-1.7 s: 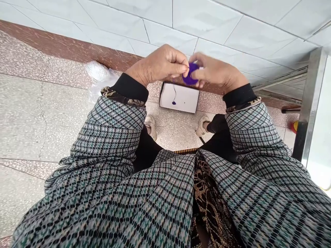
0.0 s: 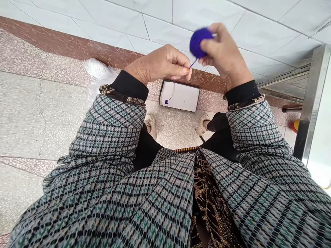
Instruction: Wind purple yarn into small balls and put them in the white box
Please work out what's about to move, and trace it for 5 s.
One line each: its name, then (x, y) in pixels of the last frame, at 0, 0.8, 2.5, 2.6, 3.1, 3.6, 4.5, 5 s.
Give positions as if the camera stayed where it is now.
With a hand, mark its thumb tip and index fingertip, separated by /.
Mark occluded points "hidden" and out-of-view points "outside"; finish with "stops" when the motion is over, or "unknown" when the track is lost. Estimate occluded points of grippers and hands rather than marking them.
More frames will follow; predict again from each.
purple yarn ball: (201, 43) (200, 52) (205, 36) (214, 15) (209, 45) (204, 73) (211, 22) (220, 11)
left hand: (195, 78)/(188, 82) (181, 59)/(179, 64) (181, 62)/(178, 67) (187, 79)/(185, 84) (190, 75)/(185, 80) (189, 76)/(181, 78) (194, 86)/(185, 88) (192, 88)/(187, 92)
right hand: (193, 49)/(204, 37) (206, 44)/(206, 35) (206, 46)/(202, 24) (211, 16)/(217, 11) unknown

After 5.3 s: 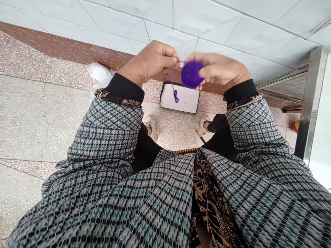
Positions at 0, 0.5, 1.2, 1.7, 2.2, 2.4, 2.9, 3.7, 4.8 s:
purple yarn ball: (192, 74) (196, 69) (218, 34) (219, 35) (193, 75) (220, 14) (221, 71) (257, 20) (181, 105)
left hand: (196, 89)/(195, 90) (183, 68)/(178, 72) (183, 79)/(181, 83) (180, 73)/(179, 79) unknown
right hand: (194, 75)/(189, 61) (187, 88)/(186, 77) (214, 39)/(208, 31) (187, 82)/(185, 76) (190, 77)/(188, 66) (215, 16)/(217, 17) (228, 70)/(205, 58) (273, 29)/(247, 3) (182, 103)/(182, 106)

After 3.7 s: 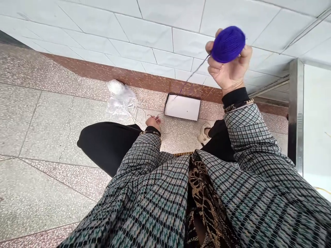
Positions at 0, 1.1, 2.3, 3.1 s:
purple yarn ball: (228, 45) (184, 114) (172, 109) (172, 109)
left hand: (154, 111)/(155, 113) (143, 102)/(147, 97) (168, 122)/(166, 120) (176, 97)/(176, 100)
right hand: (244, 49)/(224, 34) (185, 112)/(185, 115) (172, 122)/(173, 123) (176, 77)/(175, 78)

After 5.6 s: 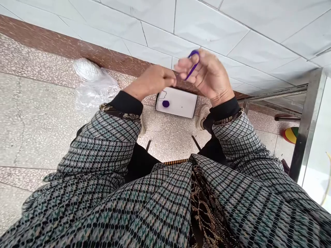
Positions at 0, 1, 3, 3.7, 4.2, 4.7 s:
small purple yarn coil: (193, 63) (182, 85) (193, 63) stops
right hand: (187, 55)/(190, 65) (177, 83)/(181, 89) (189, 55)/(193, 63) (189, 56)/(191, 65) (186, 57)/(190, 67) (185, 57)/(189, 65)

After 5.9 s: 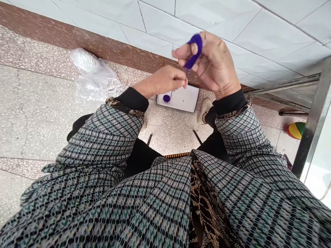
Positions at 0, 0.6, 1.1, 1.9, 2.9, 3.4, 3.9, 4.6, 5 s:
small purple yarn coil: (194, 51) (187, 80) (188, 60) (187, 56) (180, 60) (179, 62) (167, 63) (171, 67) (176, 70)
right hand: (186, 44)/(191, 55) (177, 72)/(180, 81) (179, 30)/(187, 56) (184, 42)/(186, 54) (178, 49)/(178, 58) (178, 55)/(183, 70) unknown

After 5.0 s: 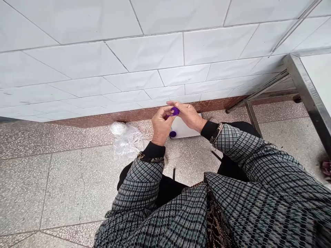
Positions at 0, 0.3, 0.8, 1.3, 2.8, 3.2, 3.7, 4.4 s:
small purple yarn coil: (175, 111) (177, 113) (176, 112) (170, 110) (173, 106) (172, 107) (173, 103) (172, 109)
left hand: (177, 113)/(174, 109) (179, 115)/(174, 111) (176, 114)/(172, 113) (173, 111)/(167, 113) (178, 119)/(176, 124) (172, 113)/(173, 117) (173, 116)/(174, 119) (180, 122)/(179, 127)
right hand: (169, 103)/(172, 110) (169, 103)/(173, 113) (171, 103)/(173, 109) (171, 113)/(170, 108) (171, 106)/(175, 104) (169, 107)/(174, 105) (167, 104)/(175, 103) (171, 110)/(174, 107)

